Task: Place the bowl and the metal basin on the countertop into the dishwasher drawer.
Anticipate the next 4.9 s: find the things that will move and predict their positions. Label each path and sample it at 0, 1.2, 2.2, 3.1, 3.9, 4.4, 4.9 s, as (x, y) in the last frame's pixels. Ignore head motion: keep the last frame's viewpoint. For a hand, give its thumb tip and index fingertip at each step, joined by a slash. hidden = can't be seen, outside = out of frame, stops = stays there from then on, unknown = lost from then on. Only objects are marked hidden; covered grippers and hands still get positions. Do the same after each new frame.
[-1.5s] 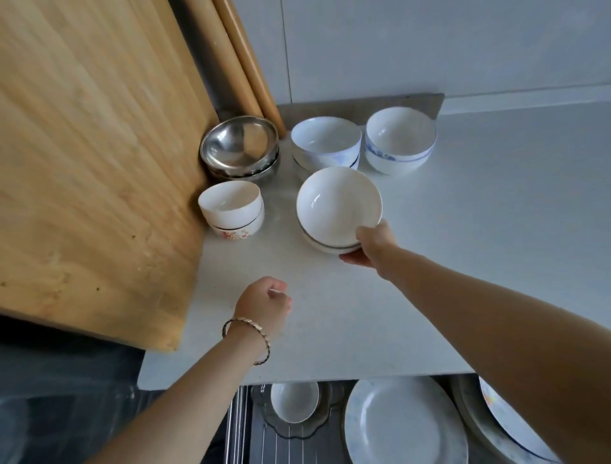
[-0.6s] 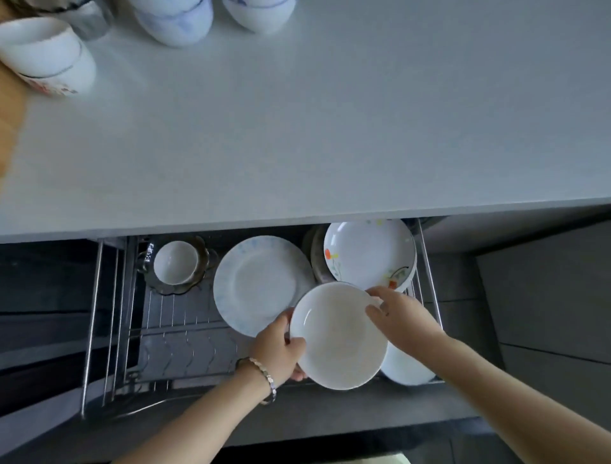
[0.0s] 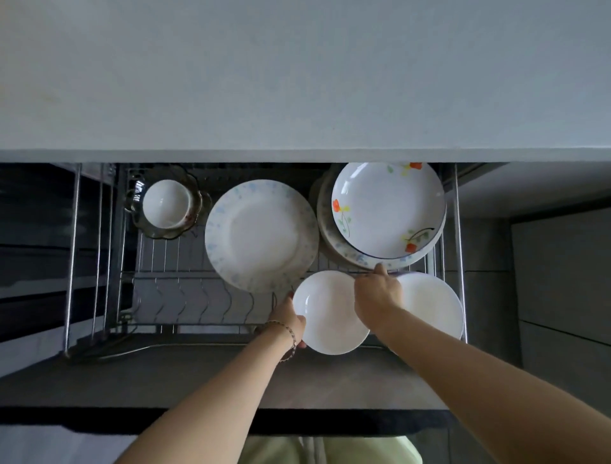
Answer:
white bowl with blue rim: outside outside outside (335, 309) (430, 316) (426, 320) (426, 320)
white bowl with blue band: outside outside (256, 42) hidden (335, 314) stops
left hand: (296, 316)/(295, 298) outside outside (293, 314)/(295, 280) (319, 285)/(301, 270) (290, 308)/(300, 267) (292, 288)/(286, 261)
right hand: (365, 289)/(360, 274) outside (294, 25)/(282, 19) (373, 312)/(373, 302) (471, 312)/(458, 278) (455, 298)/(445, 269) (445, 269)/(439, 249)

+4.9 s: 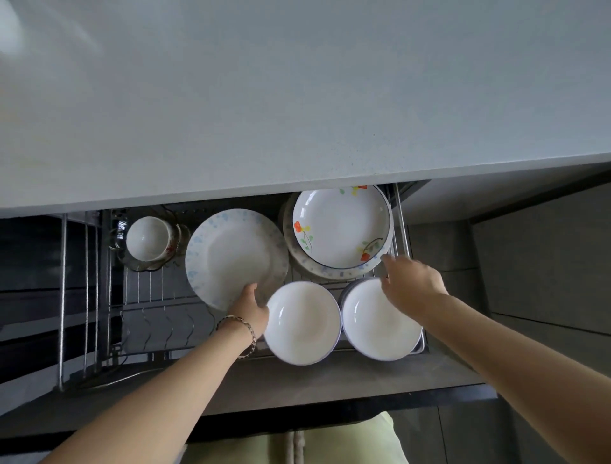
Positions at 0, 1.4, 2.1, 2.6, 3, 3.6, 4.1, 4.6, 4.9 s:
stack of small bowls with red flowers: hidden outside (200, 348) (216, 338) (206, 339) stops
left hand: (262, 302)/(256, 279) outside (183, 345)/(197, 323) (201, 331)/(214, 314) (190, 323)/(213, 304) (202, 331)/(200, 318) (153, 291)/(164, 290) (7, 57)/(34, 61) (17, 59)/(40, 57)
right hand: (387, 271)/(384, 254) (21, 69)/(35, 69) (230, 335)/(237, 324) (243, 331)/(249, 326) (239, 336)/(239, 341) (228, 335)/(231, 328) (211, 316)/(216, 314) (102, 2)/(115, 19) outside

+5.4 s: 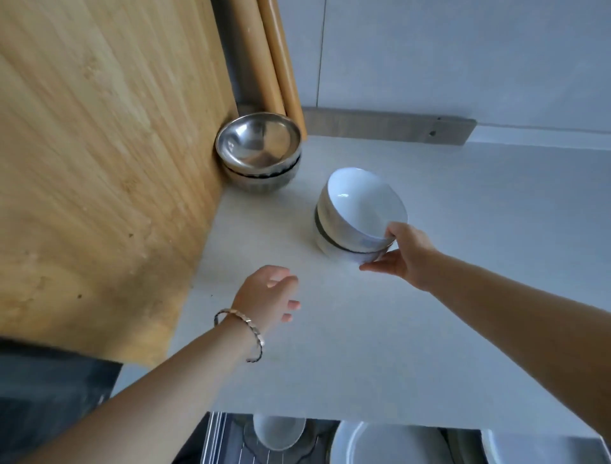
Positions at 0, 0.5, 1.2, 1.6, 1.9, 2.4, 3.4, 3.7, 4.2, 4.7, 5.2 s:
stack of pale blue patterned bowls: (360, 214) outside outside outside outside outside outside outside outside outside outside
stack of stainless steel bowls: (259, 150) (259, 150) (259, 150) (259, 150) (259, 150) (259, 150) (284, 201) (348, 343) outside outside outside
left hand: (296, 277)/(294, 268) outside outside outside outside (244, 370)/(259, 373) (231, 269)/(239, 260) (319, 385)/(304, 368) outside outside outside
right hand: (384, 241)/(379, 233) outside outside outside outside (311, 400)/(302, 408) (306, 231)/(303, 236) (408, 383)/(393, 388) outside outside outside

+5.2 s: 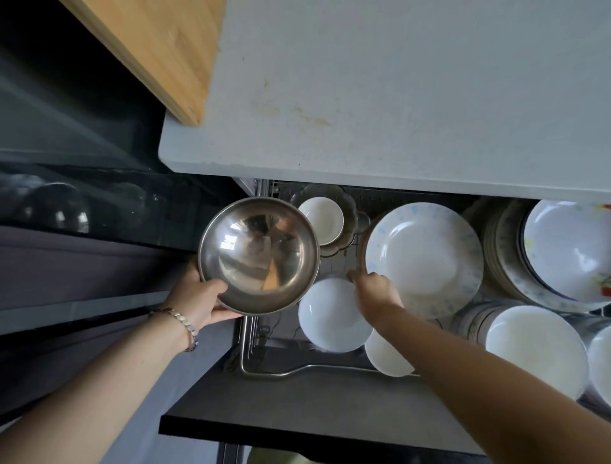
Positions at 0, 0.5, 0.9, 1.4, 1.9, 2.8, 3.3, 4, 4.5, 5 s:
stack of pale blue patterned bowls: (335, 315) (337, 304) (338, 313) (425, 335) (365, 350) (333, 332) (321, 333) (344, 327) (324, 329) (323, 329)
stack of stainless steel bowls: (259, 255) (259, 247) (257, 251) (317, 294) (304, 320) (317, 288) (314, 289) (308, 312) (322, 292) (324, 287)
left hand: (229, 288)/(228, 250) (230, 280)/(229, 244) (229, 281)/(227, 248) (274, 289)/(281, 248) (293, 321)/(290, 289) (294, 281)/(304, 288) (290, 296)/(311, 307) (304, 287)/(299, 275) (306, 292)/(301, 282) (301, 295)/(309, 301)
right hand: (362, 286)/(349, 273) (358, 279)/(348, 266) (356, 282)/(344, 275) (444, 295)/(424, 273) (392, 320)/(378, 304) (360, 313)/(353, 298) (355, 316)/(344, 283) (367, 333)/(369, 301) (352, 323)/(360, 299) (351, 329)/(344, 296)

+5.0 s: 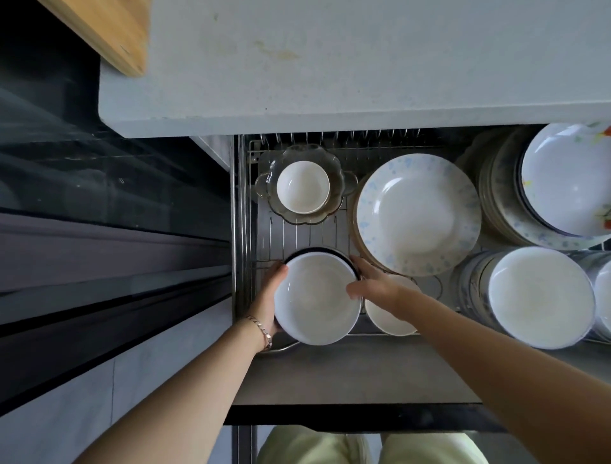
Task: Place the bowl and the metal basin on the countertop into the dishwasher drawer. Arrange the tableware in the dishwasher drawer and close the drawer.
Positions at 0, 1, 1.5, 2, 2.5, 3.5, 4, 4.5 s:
stack of pale blue patterned bowls: (318, 298) (326, 297) (312, 299) (299, 306) (307, 301) (330, 294) stops
stack of stainless steel bowls: (313, 252) (307, 255) (300, 253) (287, 258) (291, 255) (304, 254) (295, 265) hidden
left hand: (291, 265)/(300, 271) (282, 272)/(285, 260) (248, 261)/(281, 267) (256, 248)/(275, 265) (262, 265)/(274, 281) (297, 262)/(309, 275) (287, 260)/(311, 277) (311, 288)/(327, 294)
right hand: (346, 292)/(337, 262) (343, 290)/(345, 263) (345, 287)/(333, 253) (327, 288)/(319, 258) (321, 271)/(323, 253) (346, 269)/(345, 253) (339, 282)/(350, 254) (441, 301)/(432, 294)

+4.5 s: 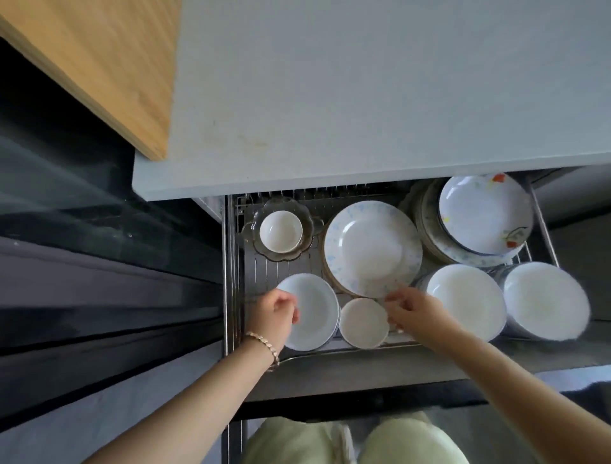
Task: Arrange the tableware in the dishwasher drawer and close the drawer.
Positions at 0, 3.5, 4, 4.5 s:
dishwasher drawer with wire rack: (387, 292) (406, 293) (410, 252) (388, 209)
right hand: (386, 305)/(381, 301) (559, 380)/(559, 393) (534, 316)/(542, 331) (500, 228)/(486, 224)

